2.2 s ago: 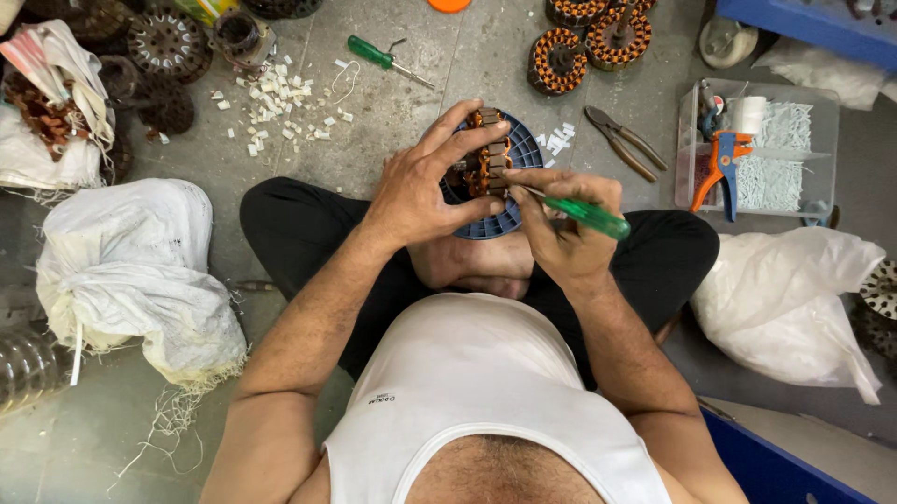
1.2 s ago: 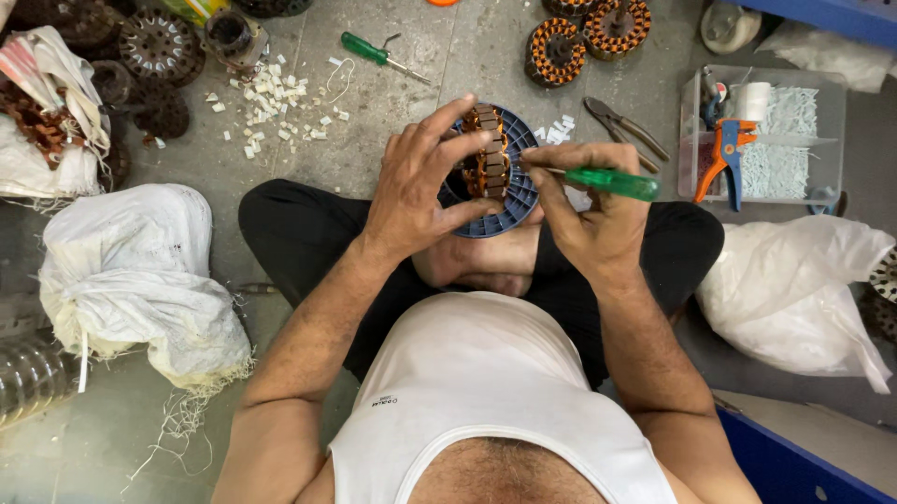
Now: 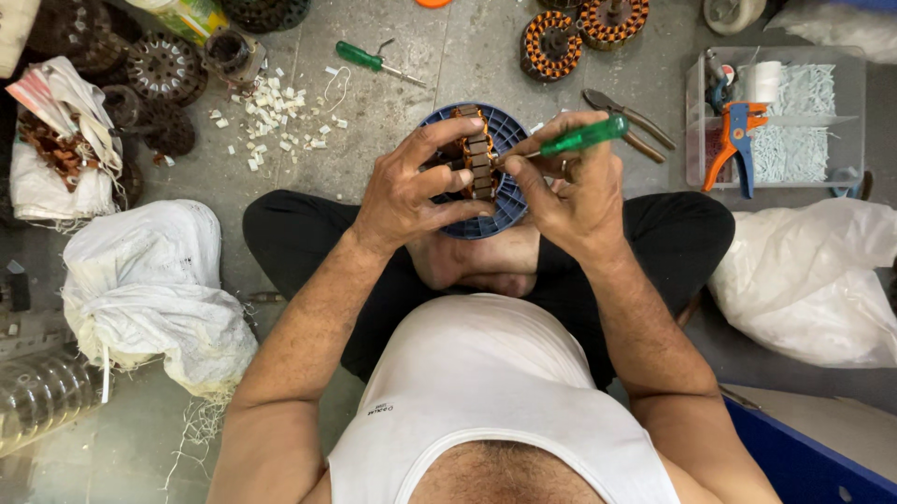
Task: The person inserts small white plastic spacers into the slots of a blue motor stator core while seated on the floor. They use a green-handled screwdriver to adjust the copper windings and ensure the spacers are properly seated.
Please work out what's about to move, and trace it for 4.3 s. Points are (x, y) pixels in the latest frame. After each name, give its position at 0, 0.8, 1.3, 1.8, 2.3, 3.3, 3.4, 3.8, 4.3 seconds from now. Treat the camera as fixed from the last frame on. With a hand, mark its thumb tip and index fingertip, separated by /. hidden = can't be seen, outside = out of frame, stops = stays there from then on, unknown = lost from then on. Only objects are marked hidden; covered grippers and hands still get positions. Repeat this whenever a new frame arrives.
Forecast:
green-handled screwdriver: (561, 144) (573, 163) (619, 101) (617, 123) (616, 145) stops
small white plastic spacer: hidden hidden hidden hidden hidden (501, 274) (501, 273) (509, 266) (538, 178)
left hand: (492, 215)/(456, 187) (488, 216)/(451, 188) (490, 219)/(467, 170) (498, 221)/(474, 140) (465, 204)/(437, 161) (494, 279)/(492, 269) (495, 279)/(492, 267) (505, 269)/(501, 260) (506, 197)/(493, 153)
right hand: (512, 161)/(549, 132) (516, 169)/(553, 146) (608, 145)/(632, 105) (573, 154)/(582, 143) (560, 153)/(567, 148) (508, 282)/(511, 264) (510, 279)/(512, 263) (519, 269)/(527, 258) (546, 193)/(551, 174)

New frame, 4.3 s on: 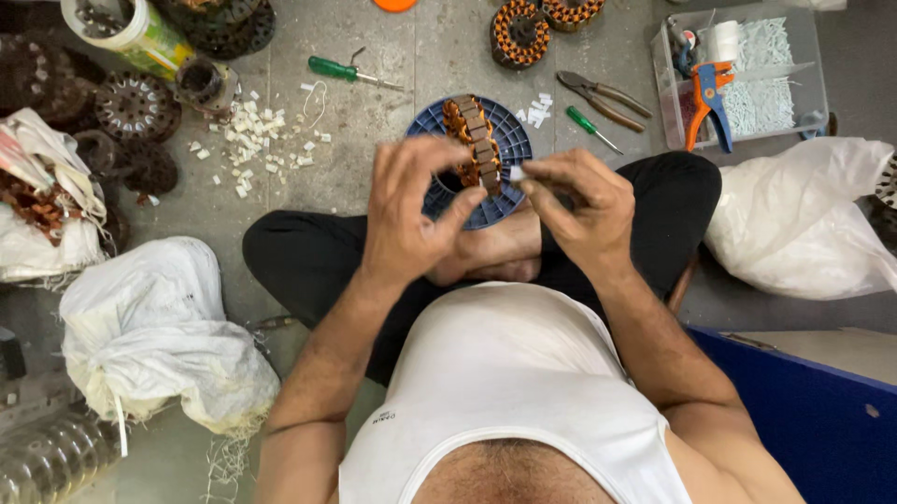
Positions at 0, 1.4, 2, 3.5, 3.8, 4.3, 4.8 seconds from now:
copper-wound motor stator with shaft: (474, 146) (470, 150) (471, 152) (466, 156) stops
small white plastic spacer: (516, 174) (491, 160) (491, 165) (489, 169) (486, 175) stops
left hand: (485, 197)/(465, 155) (471, 177)/(471, 122) (474, 181)/(474, 124) (466, 192)/(467, 127) (470, 193)/(469, 127) (468, 190)/(466, 128) (459, 182)/(461, 134)
right hand: (526, 186)/(528, 167) (499, 173)/(503, 158) (499, 169)/(498, 153) (500, 171)/(500, 159) (495, 175)/(493, 162) (493, 168)/(499, 155) (489, 171)/(491, 156)

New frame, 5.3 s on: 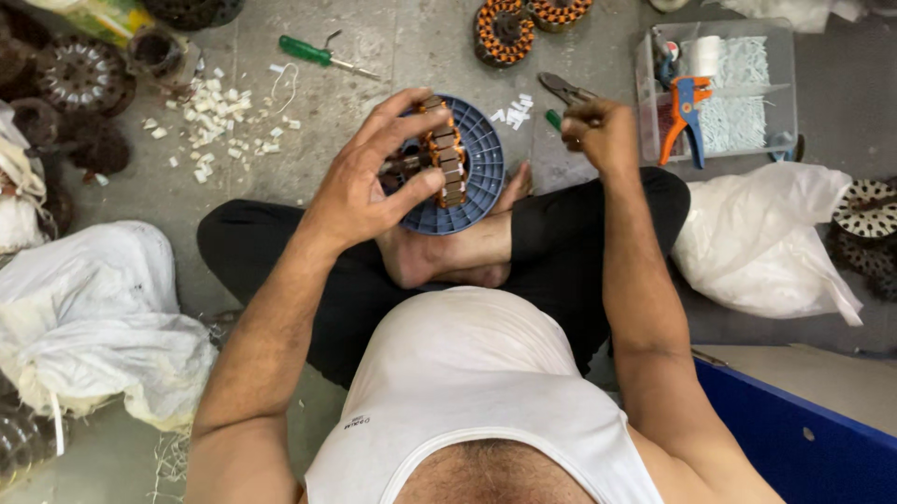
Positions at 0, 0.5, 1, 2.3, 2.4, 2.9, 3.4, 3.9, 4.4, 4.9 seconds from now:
green-handled screwdriver: (559, 125) (565, 121) (588, 145) (353, 250) (383, 242) (534, 226) (546, 238) (558, 198) (570, 208) (569, 223)
left hand: (443, 187)/(437, 111) (463, 217)/(447, 113) (460, 222)/(448, 117) (449, 195)/(455, 118) (451, 197)/(455, 119) (442, 196)/(453, 122) (443, 193)/(452, 119) (441, 189)/(450, 124) stops
right hand: (560, 125)/(563, 114) (570, 142)/(591, 113) (570, 148)/(584, 136) (447, 201)/(427, 189) (462, 197)/(436, 189) (508, 201)/(539, 188) (486, 203)/(520, 194) (487, 182)/(523, 167) (497, 190)/(535, 186) (495, 195)/(528, 198)

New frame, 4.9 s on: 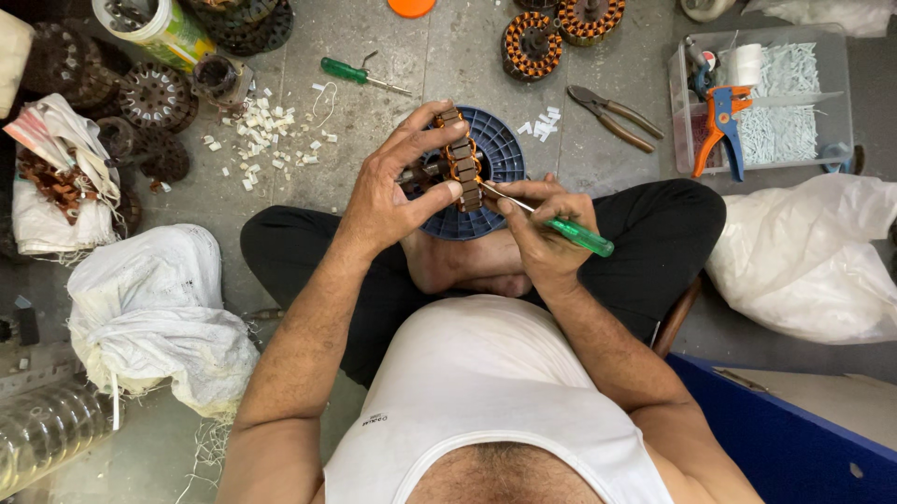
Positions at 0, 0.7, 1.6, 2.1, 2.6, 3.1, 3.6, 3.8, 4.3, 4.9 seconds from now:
copper-wound motor stator with shaft: (461, 160) (461, 159) (454, 155) (456, 164) (459, 166) (457, 167) (461, 165) (465, 162) (480, 153) (480, 153)
green-handled screwdriver: (556, 224) (560, 209) (457, 184) (552, 152) (543, 168) (557, 123) (553, 139) (614, 95) hidden hidden
left hand: (452, 195)/(461, 135) (464, 209)/(460, 129) (475, 211)/(455, 122) (475, 215)/(440, 174) (479, 217)/(436, 190) (476, 215)/(434, 191) (480, 208)/(444, 186) (480, 210)/(445, 178) (447, 202)/(412, 144) (417, 191)/(396, 165)
right hand: (509, 201)/(541, 205) (505, 196)/(539, 182) (451, 180)/(441, 157) (494, 160)/(517, 134) (489, 165)/(508, 153) (502, 150)/(530, 112) (500, 154)/(531, 124) (571, 130)/(597, 91) (582, 132)/(587, 123) (557, 134)/(562, 125)

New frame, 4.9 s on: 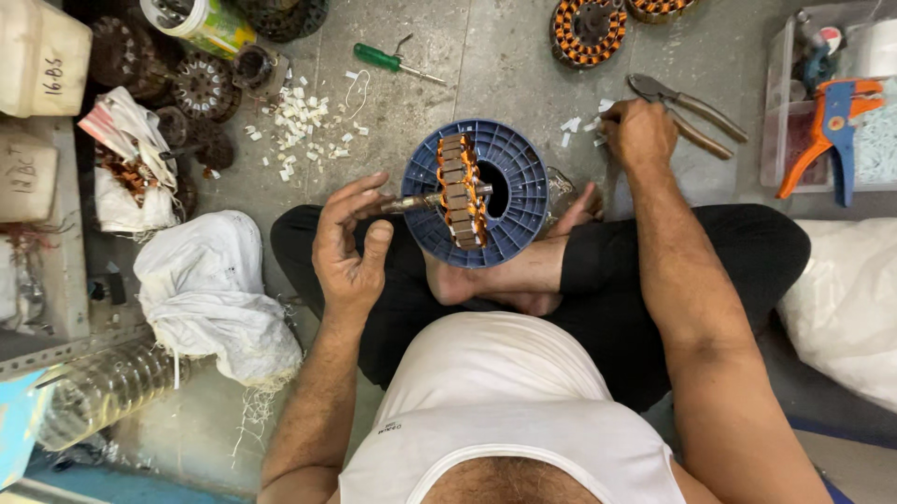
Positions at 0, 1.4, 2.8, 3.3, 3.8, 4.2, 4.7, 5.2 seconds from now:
small white plastic spacer: hidden (521, 293) (486, 316) (475, 316) (489, 241) (482, 200) stops
left hand: (388, 226)/(372, 193) (510, 302)/(506, 292) (474, 332)/(473, 313) (465, 324)/(460, 311) (462, 263)/(452, 231) (450, 205)/(451, 140) (453, 204)/(458, 141) (457, 207)/(458, 145)
right hand: (600, 127)/(608, 115) (537, 304)/(543, 300) (501, 322)/(503, 308) (490, 324)/(488, 311) (506, 257)/(501, 238) (495, 210)/(491, 193) stops

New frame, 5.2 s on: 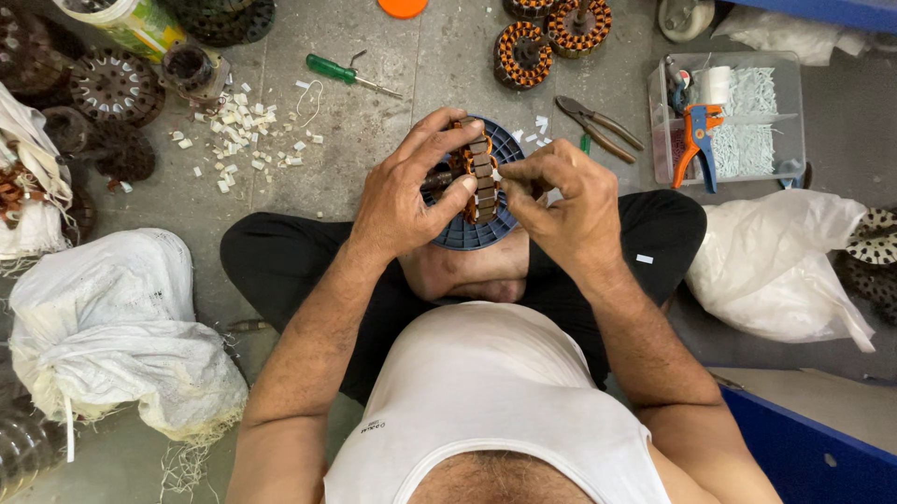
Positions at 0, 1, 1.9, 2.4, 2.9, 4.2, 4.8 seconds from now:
copper-wound motor stator with shaft: (479, 171) (475, 174) (476, 173) (474, 173) (459, 163) (469, 167) (472, 164)
green-handled screwdriver: (584, 148) (584, 148) (584, 148) (584, 148) (584, 148) (588, 122) (575, 200)
left hand: (470, 188)/(475, 128) (471, 189)/(475, 131) (467, 190)/(476, 130) (471, 202)/(466, 111) (480, 224)/(463, 127) (453, 200)/(466, 134) (465, 194)/(474, 129)
right hand: (510, 186)/(508, 167) (498, 181)/(499, 166) (497, 183)/(500, 170) (572, 215)/(573, 204) (614, 245)/(620, 235) (577, 129)/(586, 121) (532, 198)/(566, 184)

